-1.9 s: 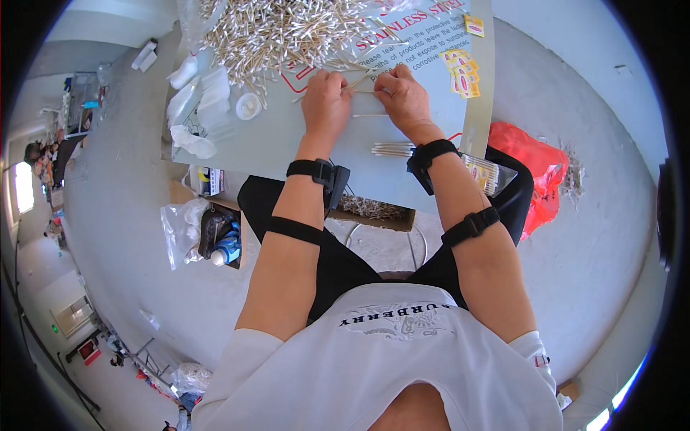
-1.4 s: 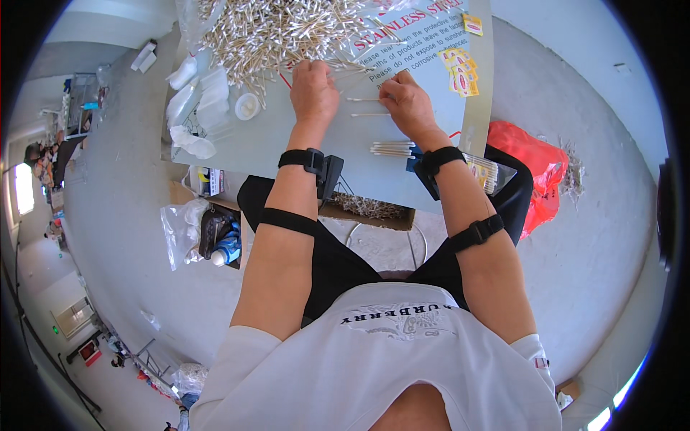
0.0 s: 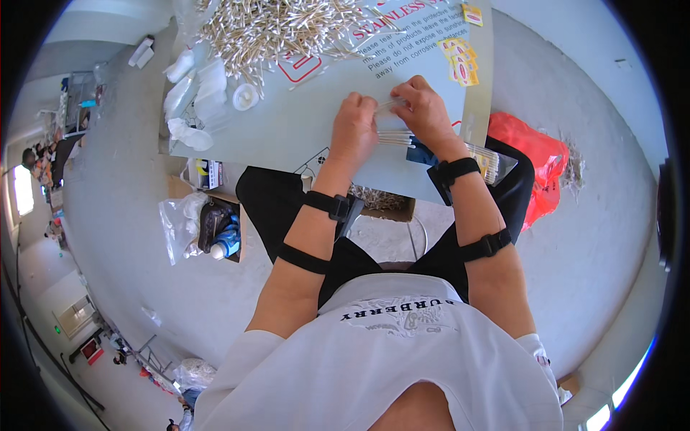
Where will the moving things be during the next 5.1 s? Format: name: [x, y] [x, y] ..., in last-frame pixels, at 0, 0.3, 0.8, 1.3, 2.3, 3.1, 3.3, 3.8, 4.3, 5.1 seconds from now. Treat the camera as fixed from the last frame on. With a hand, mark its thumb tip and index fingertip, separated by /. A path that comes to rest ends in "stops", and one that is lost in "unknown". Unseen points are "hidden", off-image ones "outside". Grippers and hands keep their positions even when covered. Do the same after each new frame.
bunch of cotton swabs: [395, 138] [395, 138] [395, 138] [395, 138] [392, 132] [411, 140] [424, 143] [425, 145] [423, 145] [434, 146]
left hand: [365, 115]/[372, 104] [313, 84]/[310, 75] [338, 75]/[331, 62] [364, 96]/[363, 86] [381, 90]/[382, 87] [402, 122]/[394, 97] [417, 132]/[407, 103] [424, 160]/[420, 120] [404, 128]/[388, 94] [431, 167]/[429, 124]
right hand: [397, 108]/[394, 93] [404, 110]/[405, 103] [402, 107]/[404, 100] [405, 102]/[408, 99] [412, 110]/[403, 103] [427, 126]/[427, 108] [451, 125]/[447, 110] [450, 133]/[448, 118] [450, 132]/[455, 115] [468, 158]/[482, 133]

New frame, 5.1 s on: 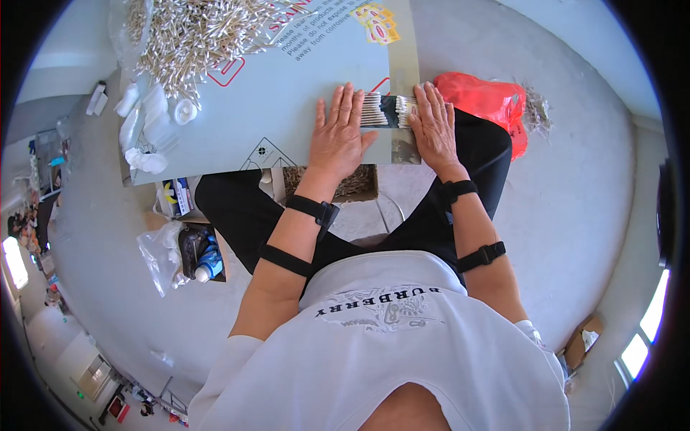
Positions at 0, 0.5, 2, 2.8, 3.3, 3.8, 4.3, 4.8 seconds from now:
bunch of cotton swabs: [369, 110] [396, 111] hidden hidden hidden hidden hidden hidden
left hand: [374, 132]/[359, 91] [401, 137]/[389, 95] [305, 32]/[295, 14] [278, 84]/[271, 59] [286, 87]/[281, 73] [303, 59]/[304, 52] [309, 91]/[305, 88] [280, 79]/[278, 78]
right hand: [409, 114]/[418, 87] [409, 113]/[417, 86] [445, 100]/[436, 116] [319, 89]/[325, 61] [321, 125]/[319, 109] [339, 114]/[338, 93] [334, 105]/[335, 75] [332, 105]/[334, 89]

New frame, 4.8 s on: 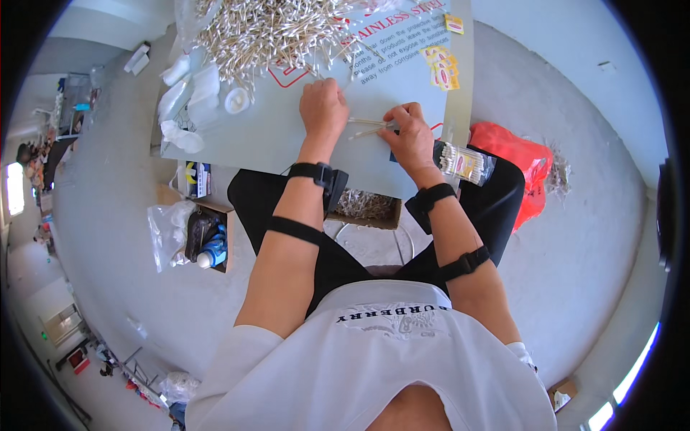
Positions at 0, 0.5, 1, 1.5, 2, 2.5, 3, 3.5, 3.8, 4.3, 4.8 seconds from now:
left hand: [338, 95]/[336, 94] [358, 120]/[358, 118] [327, 84]/[314, 83] [334, 97]/[333, 95] [354, 94]/[352, 83] [340, 61]/[337, 58] [340, 80]/[339, 73] [334, 71]/[331, 61] [331, 71]/[327, 61] [311, 68]/[311, 61] [338, 48]/[344, 45]
right hand: [382, 134]/[388, 119] [382, 132]/[387, 115] [366, 104]/[376, 98] [382, 107]/[382, 107] [382, 111]/[383, 107] [382, 113]/[382, 111] [377, 96]/[379, 95] [349, 63]/[351, 60] [348, 64]/[348, 54] [355, 69]/[357, 68] [366, 85]/[368, 81]

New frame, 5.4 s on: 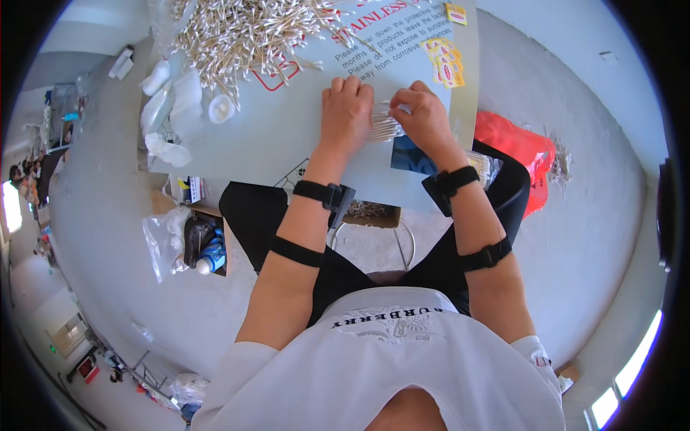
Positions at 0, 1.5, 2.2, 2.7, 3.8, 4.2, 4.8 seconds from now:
bunch of cotton swabs: [384, 125] [370, 131] [395, 144] [397, 145] stops
left hand: [368, 105]/[369, 102] [346, 104]/[340, 103] [391, 155]/[389, 119] [393, 150]/[382, 110] [387, 140]/[373, 106] [398, 178]/[388, 130] unknown
right hand: [395, 111]/[395, 107] [384, 127]/[382, 113] [431, 125]/[424, 109] [423, 130]/[418, 110] [420, 136]/[415, 119] [416, 154]/[419, 145] [408, 158]/[412, 156]

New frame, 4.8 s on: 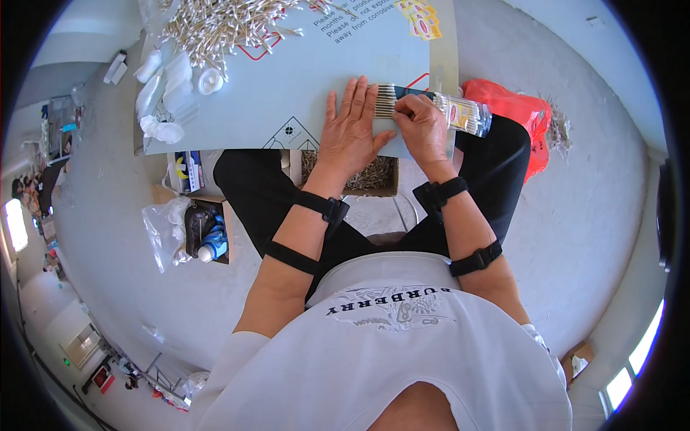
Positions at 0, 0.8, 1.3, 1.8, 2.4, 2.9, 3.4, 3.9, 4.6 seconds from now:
bunch of cotton swabs: [383, 101] [383, 103] [384, 102] [384, 103] [383, 103] [384, 102] [386, 102] [391, 100] [430, 108]
right hand: [396, 113]/[399, 110] [395, 119]/[396, 108] [398, 119]/[396, 99] [398, 118]/[397, 96] [399, 119]/[397, 98] [392, 118]/[394, 93] [401, 97]/[409, 69] [436, 124]/[456, 90] [439, 122]/[455, 90]

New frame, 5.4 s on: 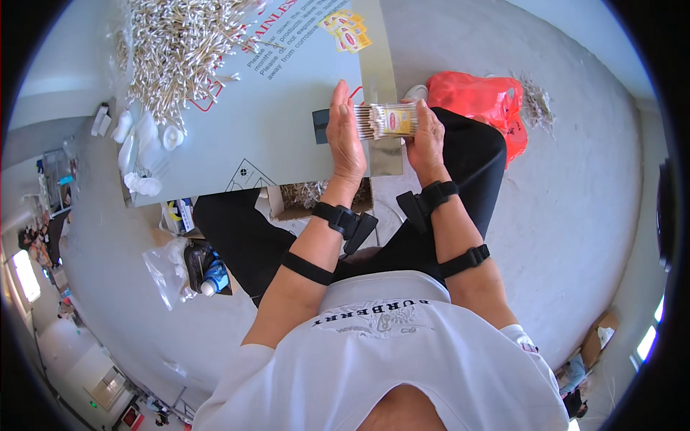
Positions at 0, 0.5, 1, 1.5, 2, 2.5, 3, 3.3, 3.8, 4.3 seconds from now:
clear swab bag with yellow label: [396, 121] [391, 119] [392, 121] [395, 120] [395, 122] [407, 121] [436, 116] [438, 134] [350, 137] [338, 141]
right hand: [422, 100]/[404, 102] [400, 122]/[417, 87] [397, 133]/[391, 104] [397, 132]/[391, 104] [397, 132]/[389, 104] [397, 123]/[405, 94] [449, 100]/[446, 101] [436, 103]/[429, 107] [372, 132]/[370, 108] [352, 141]/[351, 130]

